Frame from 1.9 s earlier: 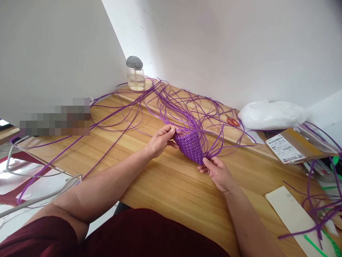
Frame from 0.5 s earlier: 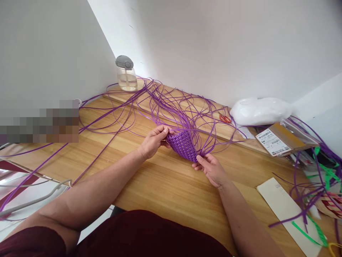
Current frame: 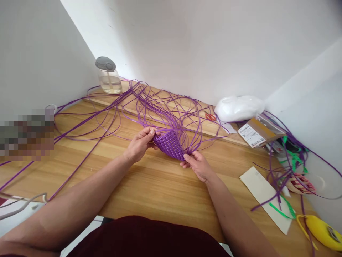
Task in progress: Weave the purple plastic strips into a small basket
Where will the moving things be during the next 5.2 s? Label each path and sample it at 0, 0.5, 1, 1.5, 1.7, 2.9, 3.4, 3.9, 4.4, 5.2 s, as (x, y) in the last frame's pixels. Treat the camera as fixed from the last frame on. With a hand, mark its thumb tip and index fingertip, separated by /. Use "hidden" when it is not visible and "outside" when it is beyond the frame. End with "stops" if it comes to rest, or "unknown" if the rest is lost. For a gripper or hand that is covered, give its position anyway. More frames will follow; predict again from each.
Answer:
purple woven basket with long loose ends: (170, 145) (171, 145) (171, 144) (178, 143) (178, 141) (172, 146) (188, 192) (173, 175) (167, 167) (168, 163)
left hand: (157, 131)/(157, 134) (160, 137)/(159, 137) (160, 136)/(158, 137) (161, 136)/(159, 139) (157, 132)/(156, 136) (164, 114)/(165, 120) (176, 152)/(181, 154) (156, 145)/(157, 151) (150, 137)/(152, 142) (149, 139)/(150, 144)
right hand: (184, 155)/(184, 155) (184, 155)/(184, 154) (184, 155)/(184, 154) (194, 148)/(195, 147) (194, 147)/(195, 147) (198, 154)/(188, 159) (237, 121)/(193, 133) unknown

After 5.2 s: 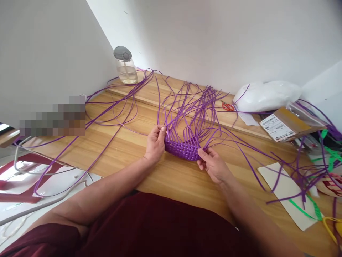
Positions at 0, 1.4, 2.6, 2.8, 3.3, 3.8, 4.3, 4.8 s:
purple woven basket with long loose ends: (183, 149) (185, 151) (201, 122) (202, 122) (197, 151) (193, 154) (189, 151) (189, 150)
single purple plastic strip: hidden hidden hidden hidden hidden hidden (207, 173) (211, 165)
left hand: (165, 125)/(165, 131) (176, 131)/(178, 134) (203, 110)/(201, 113) (204, 108)/(202, 113) (195, 139)/(196, 141) (192, 154)/(194, 140) (178, 134)/(175, 133) (181, 141)/(181, 137)
right hand: (197, 151)/(199, 154) (199, 154)/(199, 154) (204, 127)/(200, 133) (205, 128)/(201, 133) (187, 175)/(184, 182) (204, 152)/(200, 150) (207, 166)/(205, 166) (204, 163)/(206, 157)

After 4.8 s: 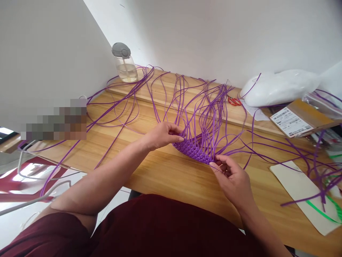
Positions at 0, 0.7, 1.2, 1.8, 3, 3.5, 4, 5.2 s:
single purple plastic strip: (219, 166) (218, 164) (217, 167) (215, 171) (219, 146) (217, 143) (210, 140) (330, 15)
left hand: (185, 141)/(185, 137) (183, 141)/(183, 139) (187, 142)/(181, 140) (194, 145)/(190, 143) (190, 136)/(185, 137) (195, 141)/(191, 144) (195, 141)/(191, 143) (192, 146)/(190, 147)
right hand: (211, 164)/(213, 158) (209, 160)/(210, 158) (208, 161)/(210, 159) (207, 163)/(209, 161) (218, 148)/(208, 149) (206, 147)/(211, 154) (202, 144)/(207, 148) (282, 36)/(289, 64)

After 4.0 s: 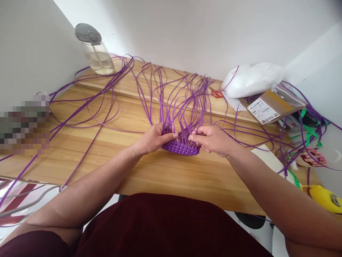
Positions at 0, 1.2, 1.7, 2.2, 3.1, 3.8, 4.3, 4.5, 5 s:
purple woven basket with long loose ends: (181, 146) (182, 152) (182, 151) (181, 152) (177, 150) (184, 152) stops
single purple plastic strip: (196, 133) (297, 6) hidden hidden (180, 135) (184, 134) (183, 135) (184, 137) (183, 145)
left hand: (181, 136)/(177, 138) (179, 141)/(177, 142) (179, 140)/(177, 141) (179, 139)/(176, 136) (174, 129)/(169, 123) (180, 144)/(180, 141) (180, 147)/(177, 144) (181, 148)/(177, 144) (181, 150)/(178, 144)
right hand: (188, 138)/(194, 141) (258, 25)/(264, 55) unknown

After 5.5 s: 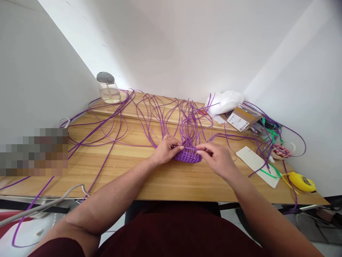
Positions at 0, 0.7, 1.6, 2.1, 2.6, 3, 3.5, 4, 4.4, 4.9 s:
single purple plastic strip: (191, 148) (270, 154) (195, 176) (190, 153) (195, 157) (185, 172) (176, 176) (166, 194) (186, 165) (184, 161)
left hand: (184, 147)/(181, 149) (184, 147)/(180, 148) (186, 152)/(181, 148) (189, 152)/(188, 149) (181, 140)/(180, 140) (188, 152)/(189, 150) (183, 155)/(191, 160) (186, 178)/(184, 177) (174, 130)/(172, 138) (174, 151)/(172, 145)
right hand: (200, 150)/(196, 149) (272, 149)/(273, 153) (196, 178)/(192, 181) (188, 153)/(186, 161) (210, 154)/(207, 159) (201, 159)/(195, 162) (199, 170)/(191, 170) (195, 175)/(192, 176) (201, 165)/(200, 161) (195, 158)/(199, 153)

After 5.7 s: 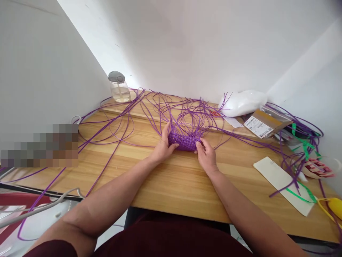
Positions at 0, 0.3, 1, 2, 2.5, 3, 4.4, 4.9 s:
purple woven basket with long loose ends: (183, 142) (188, 144) (187, 144) (189, 148) stops
left hand: (178, 144)/(171, 123) (179, 146)/(180, 131) (182, 147)/(180, 135) (182, 149)/(181, 139) (182, 149)/(182, 139) (181, 148)/(183, 139) stops
right hand: (197, 142)/(196, 139) (198, 144)/(196, 141) (188, 154)/(193, 139) (183, 139)/(189, 140) (186, 123)/(191, 125) (182, 133)/(191, 134) (185, 133)/(187, 137) (185, 133)/(185, 137)

